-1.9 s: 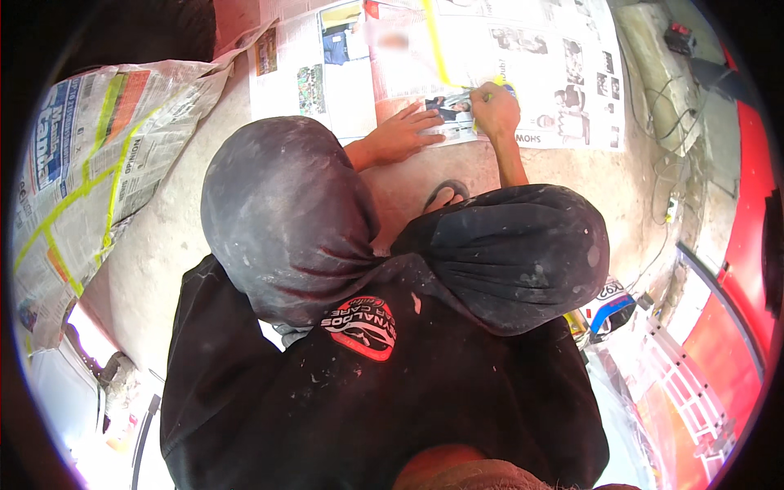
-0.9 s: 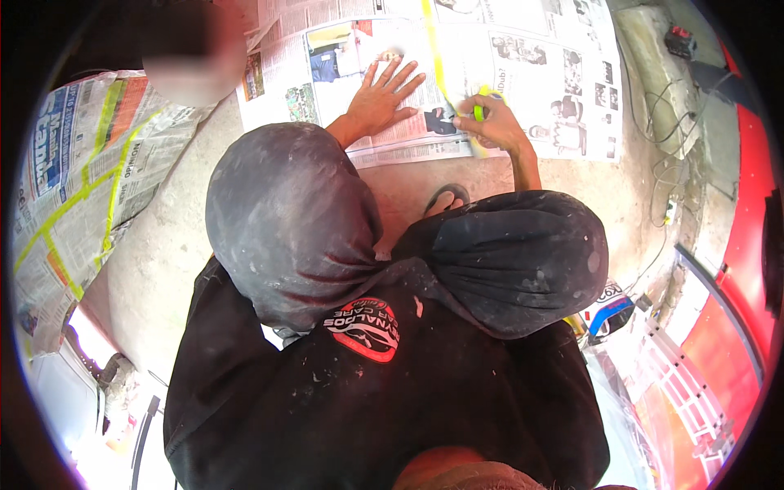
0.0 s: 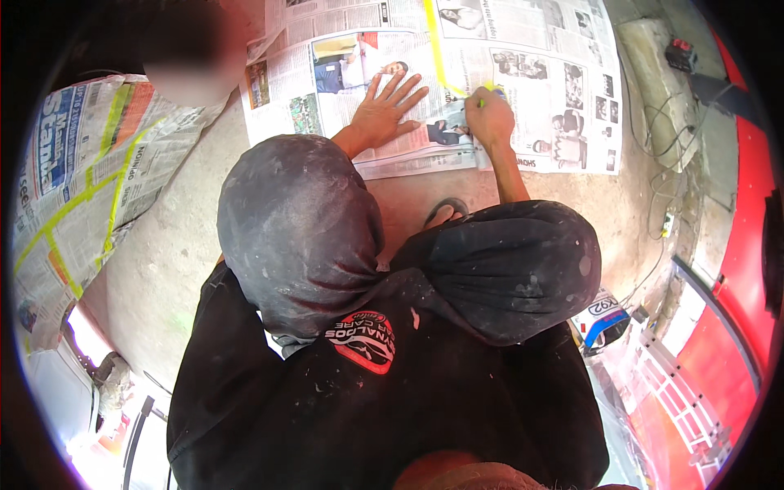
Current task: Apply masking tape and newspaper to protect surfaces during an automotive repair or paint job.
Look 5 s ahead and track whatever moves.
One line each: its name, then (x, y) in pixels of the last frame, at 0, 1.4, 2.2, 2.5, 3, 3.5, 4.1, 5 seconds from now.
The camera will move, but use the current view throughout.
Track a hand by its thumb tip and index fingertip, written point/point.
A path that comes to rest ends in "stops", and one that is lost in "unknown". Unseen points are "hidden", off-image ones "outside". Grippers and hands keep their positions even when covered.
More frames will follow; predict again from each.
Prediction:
yellow masking tape roll: (492, 96) (484, 60) (501, 66) (502, 69) (504, 66) (511, 73) stops
newspaper sheet with Business and Sports pages: hidden (408, 98) (415, 98) (418, 99) (418, 97) (389, 88) (330, 110) hidden
right hand: (470, 99)/(474, 101) (452, 61)/(457, 64) (473, 56)/(471, 62) (474, 57)/(472, 64) (477, 55)/(475, 60) (481, 59)/(480, 62) (489, 57)/(489, 59) (476, 57)/(477, 57)

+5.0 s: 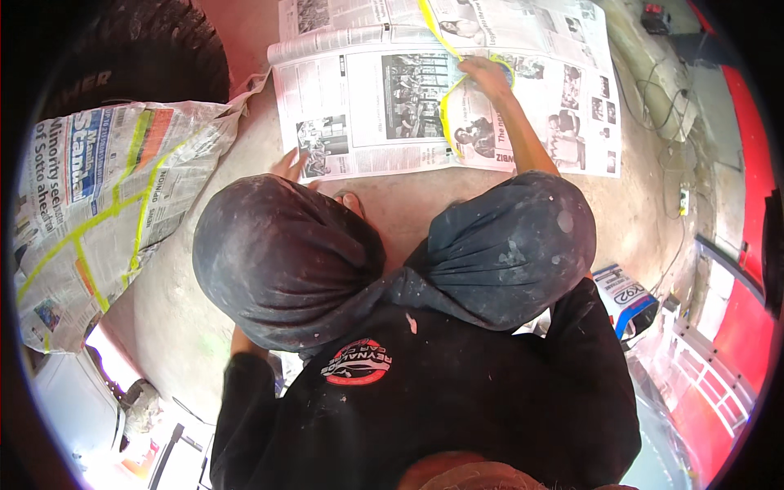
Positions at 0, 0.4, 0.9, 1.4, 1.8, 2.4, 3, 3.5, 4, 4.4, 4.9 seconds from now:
yellow masking tape roll: (499, 71) (489, 106) (472, 162) (466, 177) (467, 175) (478, 153) (449, 129) (447, 209) (447, 198) stops
left hand: (310, 181)/(300, 154) (388, 91)/(393, 61) (409, 53)/(430, 39) (427, 76)/(426, 33) (437, 147)/(436, 90) (433, 175)/(454, 150) (446, 122)/(446, 118) (411, 34)/(403, 36) (421, 37)/(413, 38) (415, 28)/(409, 16) (429, 192)/(450, 151)
right hand: (458, 63)/(461, 64) (453, 115)/(462, 99) (438, 177)/(444, 155) (436, 194)/(439, 174) (435, 194)/(438, 176) (463, 155)/(468, 139) (450, 141)/(454, 105) (444, 182)/(441, 182) (443, 172)/(441, 179) (444, 166)/(441, 174) (445, 164)/(442, 174)

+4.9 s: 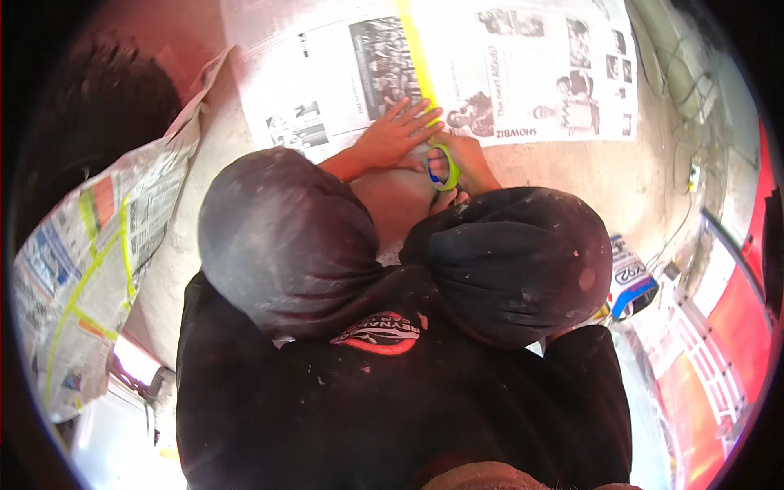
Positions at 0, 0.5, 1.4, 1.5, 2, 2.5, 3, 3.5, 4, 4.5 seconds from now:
yellow masking tape roll: (441, 167) (437, 171) (494, 126) (501, 121) (470, 134) (442, 141) (428, 149) (540, 115) hidden hidden
newspaper sheet with Business and Sports pages: hidden hidden (239, 283) (239, 283) (246, 280) (223, 269) (401, 130) (426, 214) (455, 123) (424, 122)
left hand: (420, 166)/(442, 121) (410, 182)/(449, 135) (396, 142)/(379, 106) (320, 152)/(295, 133) (271, 235)/(256, 242) (240, 227)/(235, 228) (396, 105)/(406, 96) (138, 91)/(151, 37) unknown
right hand: (437, 135)/(434, 146) (441, 138)/(434, 148) (497, 96)/(483, 96) (493, 89)/(485, 83) (448, 107)/(452, 84) (433, 118)/(437, 93) (405, 128)/(404, 113) (569, 98)/(563, 75) (686, 84)/(675, 73) (558, 73)/(569, 79)

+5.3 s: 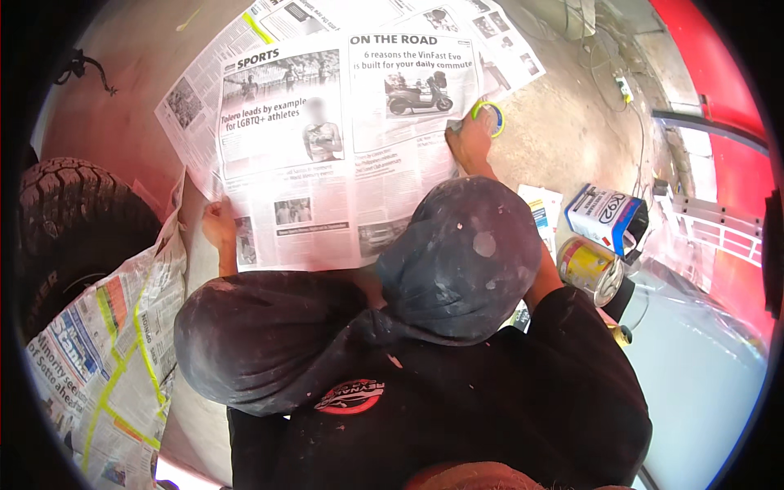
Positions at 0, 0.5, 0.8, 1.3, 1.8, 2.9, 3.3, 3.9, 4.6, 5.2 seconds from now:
yellow masking tape roll: (488, 119) (451, 116) (464, 108) (465, 163) hidden (486, 172) (482, 169) (422, 149) (313, 125) (311, 132)
newspaper sheet with Business and Sports pages: (348, 153) (308, 118) (304, 128) (322, 186) (332, 183) (338, 189) (337, 190) (335, 184) (333, 188) (326, 178)
left hand: (227, 198)/(222, 207) (199, 155)/(188, 162) (208, 185)/(207, 192) (258, 268)/(253, 270) (267, 284)/(259, 284) (298, 192)/(258, 160) unknown
right hand: (447, 128)/(474, 102) (455, 95)/(445, 105) (449, 103)/(449, 108) (454, 163)/(462, 156) (471, 190)/(480, 183) (478, 190)/(485, 184) (476, 186)/(483, 180) (479, 177)/(485, 172) (322, 117)/(303, 102) (316, 137)/(301, 129)

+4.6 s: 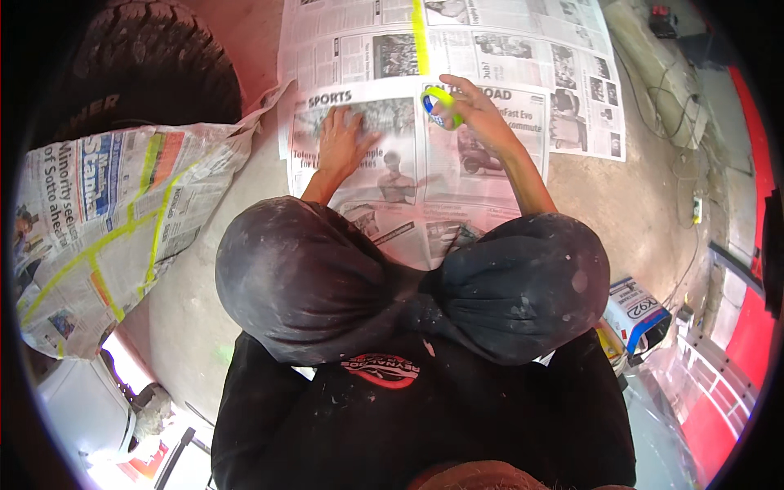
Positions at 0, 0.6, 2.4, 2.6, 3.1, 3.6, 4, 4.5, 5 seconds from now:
yellow masking tape roll: (441, 107) (434, 111) (412, 105) (412, 108) (407, 117) (414, 117) (455, 101) (424, 54) (351, 83)
left hand: (376, 139)/(362, 110) (376, 138)/(373, 109) (405, 106)/(402, 106) (405, 112)/(401, 111) (394, 111)/(393, 112) (392, 108)/(388, 106) (354, 100)/(335, 77) unknown
right hand: (454, 104)/(442, 82) (437, 118)/(425, 104) (417, 117)/(412, 105) (415, 117)/(410, 108) (410, 122)/(409, 116) (410, 122)/(414, 114) (446, 99)/(447, 100) (397, 47)/(403, 56) (325, 67)/(333, 75)

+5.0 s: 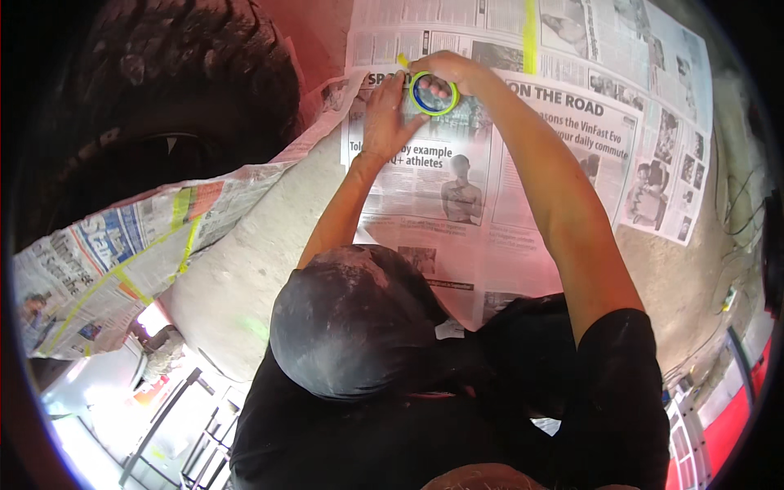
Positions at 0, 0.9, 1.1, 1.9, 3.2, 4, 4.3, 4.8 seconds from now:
yellow masking tape roll: (434, 92) (425, 89) (425, 90) (422, 63) (444, 62) (545, 77) (534, 76) (516, 69)
left hand: (429, 118)/(400, 75) (398, 85)/(394, 69) (397, 58)/(395, 64) (338, 57)/(338, 58) (357, 61)/(329, 47) (357, 57)/(326, 45) (350, 59)/(326, 46) (475, 103)/(459, 63)
right hand: (406, 66)/(413, 77) (401, 64)/(403, 70) (403, 69)/(404, 74) (424, 38)/(420, 48) (433, 34)/(435, 45) (517, 72)/(531, 59) (512, 70)/(523, 59) (508, 61)/(510, 57)

